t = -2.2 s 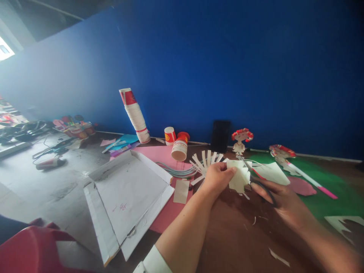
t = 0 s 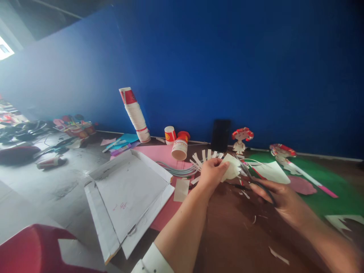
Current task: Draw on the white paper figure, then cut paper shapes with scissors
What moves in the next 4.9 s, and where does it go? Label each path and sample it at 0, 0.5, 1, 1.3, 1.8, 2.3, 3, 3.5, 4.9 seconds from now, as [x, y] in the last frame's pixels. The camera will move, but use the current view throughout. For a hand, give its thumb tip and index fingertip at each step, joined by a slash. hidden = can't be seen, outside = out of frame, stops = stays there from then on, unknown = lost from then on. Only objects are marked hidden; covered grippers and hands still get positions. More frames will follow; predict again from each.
white paper cutout with red printed back: [231, 168] [231, 164] [229, 162] [229, 163] [229, 163] [228, 162] stops
left hand: [228, 163]/[226, 168] [226, 158]/[222, 159] [235, 164]/[233, 165] [234, 166]/[231, 167] [234, 165]/[232, 167] [236, 163]/[231, 164] [233, 160]/[228, 165] [237, 164]/[233, 168] [239, 165]/[233, 168]

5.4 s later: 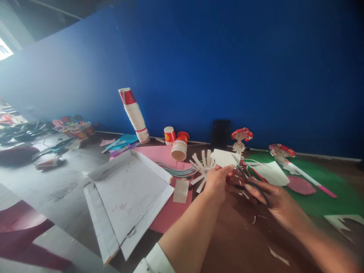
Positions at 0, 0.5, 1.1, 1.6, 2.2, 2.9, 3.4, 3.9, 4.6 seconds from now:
white paper cutout with red printed back: [226, 159] [227, 156] [227, 157] [228, 158] [228, 158] [229, 158] [231, 156] stops

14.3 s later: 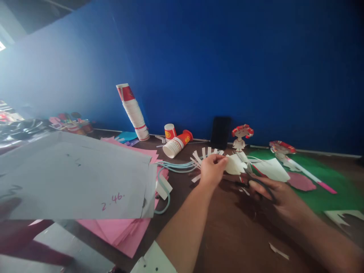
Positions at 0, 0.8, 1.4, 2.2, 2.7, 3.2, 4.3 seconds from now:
left hand: [227, 158]/[226, 159] [236, 159]/[229, 162] [239, 166]/[235, 166] [240, 165]/[236, 166] [241, 166]/[235, 165] [240, 165]/[235, 165] [237, 163]/[233, 167]
right hand: [247, 181]/[248, 193] [248, 182]/[243, 183] [245, 183]/[248, 196] [245, 182]/[240, 185] [246, 183]/[244, 190] [247, 183]/[242, 189] [248, 180]/[247, 190]

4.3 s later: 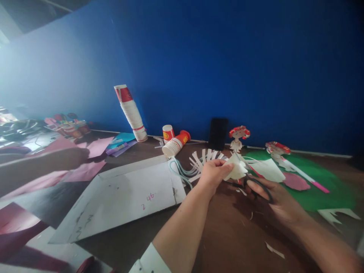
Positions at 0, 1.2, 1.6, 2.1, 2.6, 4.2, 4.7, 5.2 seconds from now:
black-handled scissors: [248, 177] [254, 182] [259, 186] [259, 189] [257, 194] [244, 176] stops
white paper cutout with red printed back: [235, 168] [241, 171] [244, 171] [242, 173] [243, 173] [236, 176] stops
left hand: [234, 164]/[231, 167] [243, 166]/[232, 170] [240, 167]/[233, 172] [236, 160]/[229, 168] [243, 160]/[231, 167] [240, 163]/[233, 167] [238, 163]/[235, 168] [235, 164]/[235, 167]
right hand: [245, 180]/[244, 190] [246, 183]/[249, 193] [245, 184]/[252, 197] [246, 185]/[246, 195] [242, 186]/[237, 182] [249, 184]/[242, 173] stops

